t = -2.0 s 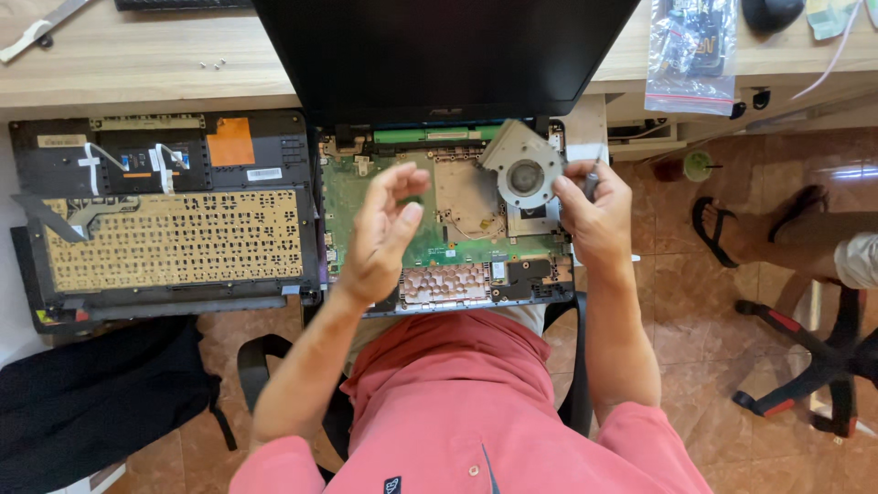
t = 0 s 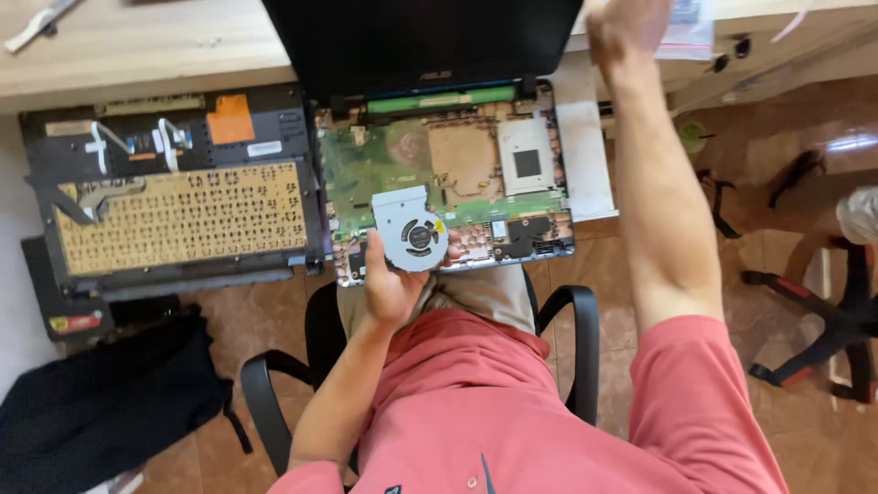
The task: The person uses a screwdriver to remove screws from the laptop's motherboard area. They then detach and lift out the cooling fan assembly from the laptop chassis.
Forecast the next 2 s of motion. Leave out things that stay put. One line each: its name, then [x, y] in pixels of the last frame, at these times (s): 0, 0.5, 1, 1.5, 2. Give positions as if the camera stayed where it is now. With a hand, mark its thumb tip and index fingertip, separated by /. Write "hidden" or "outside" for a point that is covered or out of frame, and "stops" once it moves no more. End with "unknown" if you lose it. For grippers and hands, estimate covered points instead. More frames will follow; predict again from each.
silver laptop cooling fan: [410, 231] [397, 232] [384, 212] [364, 162] [364, 159]
left hand: [365, 229]/[436, 224] [351, 236]/[421, 214] [335, 219]/[409, 189] [306, 163]/[388, 134] [308, 155]/[386, 132]

